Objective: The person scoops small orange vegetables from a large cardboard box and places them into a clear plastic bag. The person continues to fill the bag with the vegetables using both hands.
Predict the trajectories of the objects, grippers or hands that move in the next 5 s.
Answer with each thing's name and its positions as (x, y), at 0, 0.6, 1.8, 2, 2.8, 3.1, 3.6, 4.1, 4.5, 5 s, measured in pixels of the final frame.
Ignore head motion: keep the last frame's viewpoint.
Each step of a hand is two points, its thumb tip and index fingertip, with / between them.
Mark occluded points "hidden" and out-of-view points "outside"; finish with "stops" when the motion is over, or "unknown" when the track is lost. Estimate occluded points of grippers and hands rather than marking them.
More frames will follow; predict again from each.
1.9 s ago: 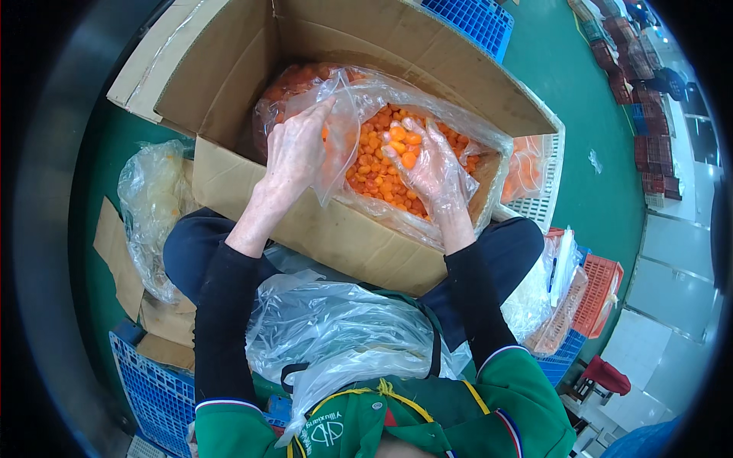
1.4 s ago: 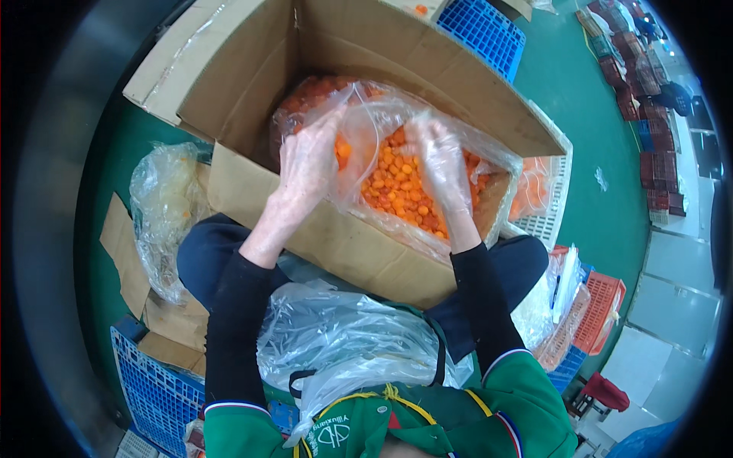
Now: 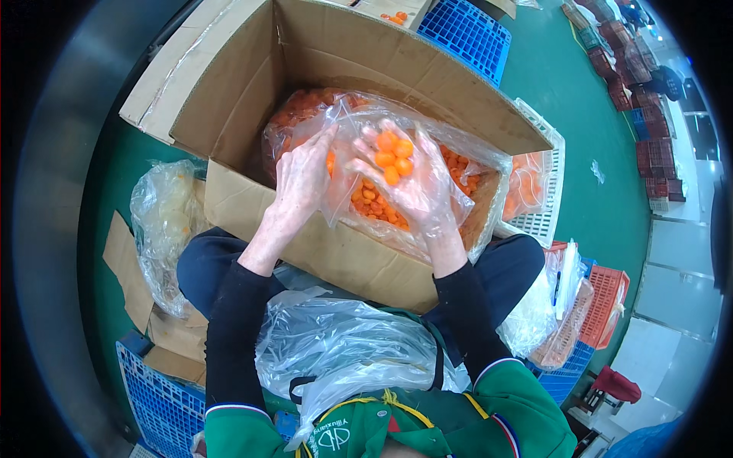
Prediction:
handful of small orange vegetables: hidden hidden hidden hidden hidden hidden (397, 181) (406, 187) (413, 192) (379, 147)
right hand: (418, 129)/(381, 122) (358, 183)/(374, 178) (411, 159)/(393, 150) (417, 146)/(389, 142) (369, 208)/(377, 200) (377, 196)/(378, 201) (402, 163)/(387, 165) (400, 212)/(402, 210) (415, 177)/(404, 174) (411, 115)/(370, 118)

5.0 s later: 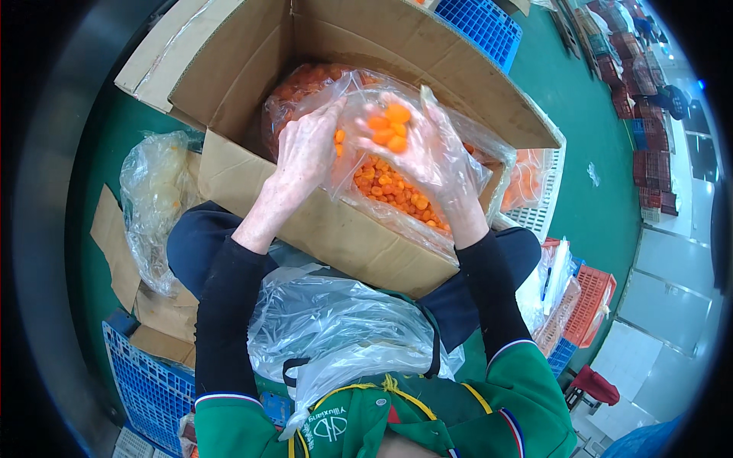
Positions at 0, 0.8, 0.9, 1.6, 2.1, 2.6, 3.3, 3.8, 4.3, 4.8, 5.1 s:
handful of small orange vegetables: hidden hidden hidden (408, 155) (369, 126) hidden hidden hidden hidden hidden hidden
handful of small orange vegetables: hidden hidden hidden hidden hidden hidden (398, 164) (373, 121) hidden hidden hidden
handful of small orange vegetables: hidden hidden hidden hidden hidden hidden hidden hidden hidden (414, 211) (413, 177)
right hand: (427, 98)/(382, 97) (387, 189)/(391, 181) (393, 175)/(393, 173) (437, 134)/(402, 134) (406, 96)/(373, 95) (354, 179)/(365, 169) (420, 137)/(389, 140) (414, 96)/(385, 83) (391, 206)/(405, 200) (401, 200)/(401, 199) (422, 158)/(403, 153)

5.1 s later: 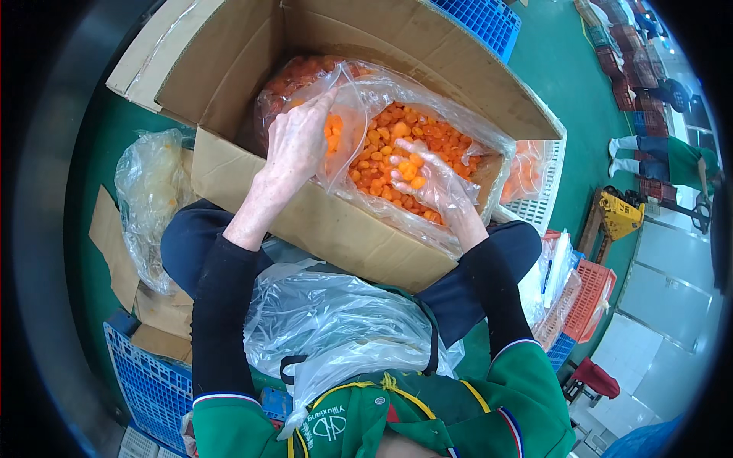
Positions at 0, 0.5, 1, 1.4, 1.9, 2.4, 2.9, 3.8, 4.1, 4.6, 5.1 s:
handful of small orange vegetables: (410, 169) (400, 144) hidden hidden hidden hidden hidden hidden hidden hidden hidden
handful of small orange vegetables: hidden hidden hidden hidden hidden hidden hidden hidden (420, 211) (414, 166) (408, 141)
right hand: (420, 150)/(400, 144) (436, 112)/(395, 110) (388, 134)/(400, 151) (374, 187)/(382, 189) (429, 131)/(401, 135) (429, 132)/(401, 131) (438, 121)/(403, 119) (395, 211)/(396, 206) (399, 204)/(396, 200) (421, 140)/(398, 141) (436, 116)/(402, 113)

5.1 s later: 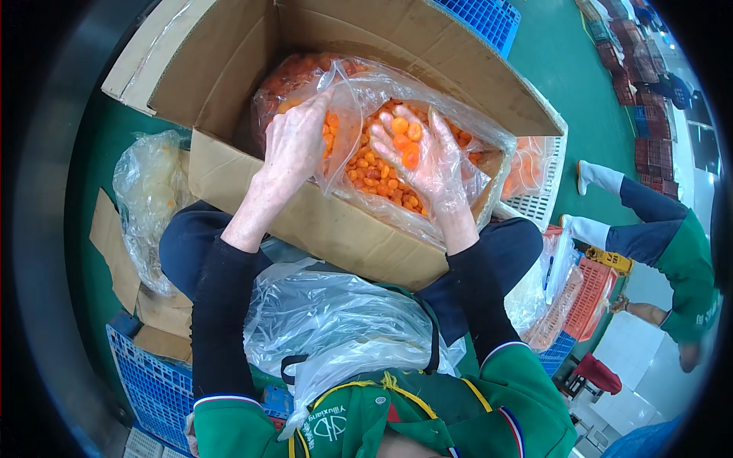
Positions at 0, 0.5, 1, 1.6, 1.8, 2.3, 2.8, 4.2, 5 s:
right hand: (435, 113)/(400, 110) (402, 111)/(400, 130) (355, 186)/(356, 190) (415, 133)/(389, 135) (417, 128)/(390, 129) (412, 139)/(393, 134) (391, 177)/(389, 174) (410, 205)/(427, 199) (433, 128)/(404, 119)

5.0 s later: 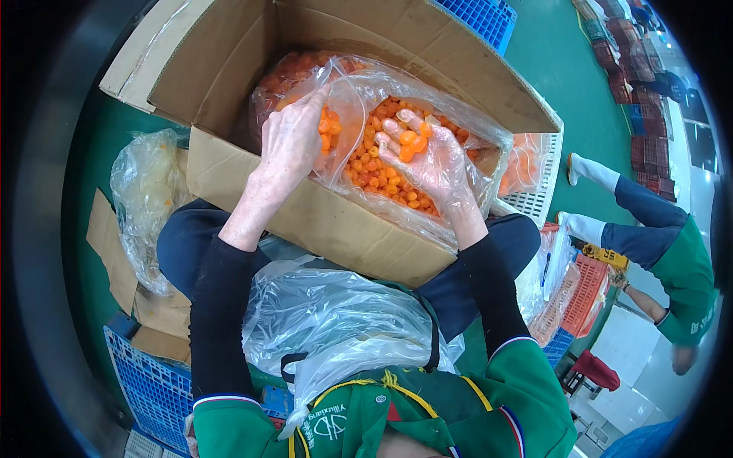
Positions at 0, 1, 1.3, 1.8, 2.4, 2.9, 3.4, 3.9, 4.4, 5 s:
handful of small orange vegetables: hidden hidden (426, 187) (420, 150) hidden hidden hidden hidden hidden hidden
right hand: (431, 124)/(403, 115) (409, 211)/(419, 207) (418, 168)/(411, 170) (439, 124)/(406, 125) (391, 132)/(399, 145) (388, 196)/(388, 189) (394, 195)/(392, 190) (415, 139)/(391, 135) (382, 133)/(379, 139) (372, 151)/(378, 152)

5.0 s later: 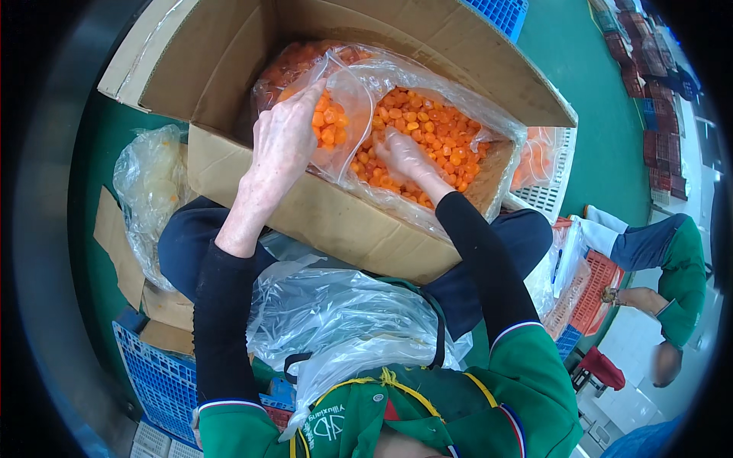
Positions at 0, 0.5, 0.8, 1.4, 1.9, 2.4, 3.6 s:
handful of small orange vegetables: hidden (404, 125) (332, 112) hidden hidden hidden hidden
left hand: (296, 118)/(320, 82) (307, 116)/(303, 58) (287, 122)/(277, 92) (298, 125)/(284, 97) (298, 128)/(314, 107) (314, 136)/(322, 107) (292, 139)/(308, 94)
right hand: (379, 143)/(386, 145) (431, 97)/(397, 94) (388, 90)/(363, 79) (388, 138)/(405, 120) (437, 112)/(416, 109) (446, 115)/(415, 108) (432, 109)/(419, 113)

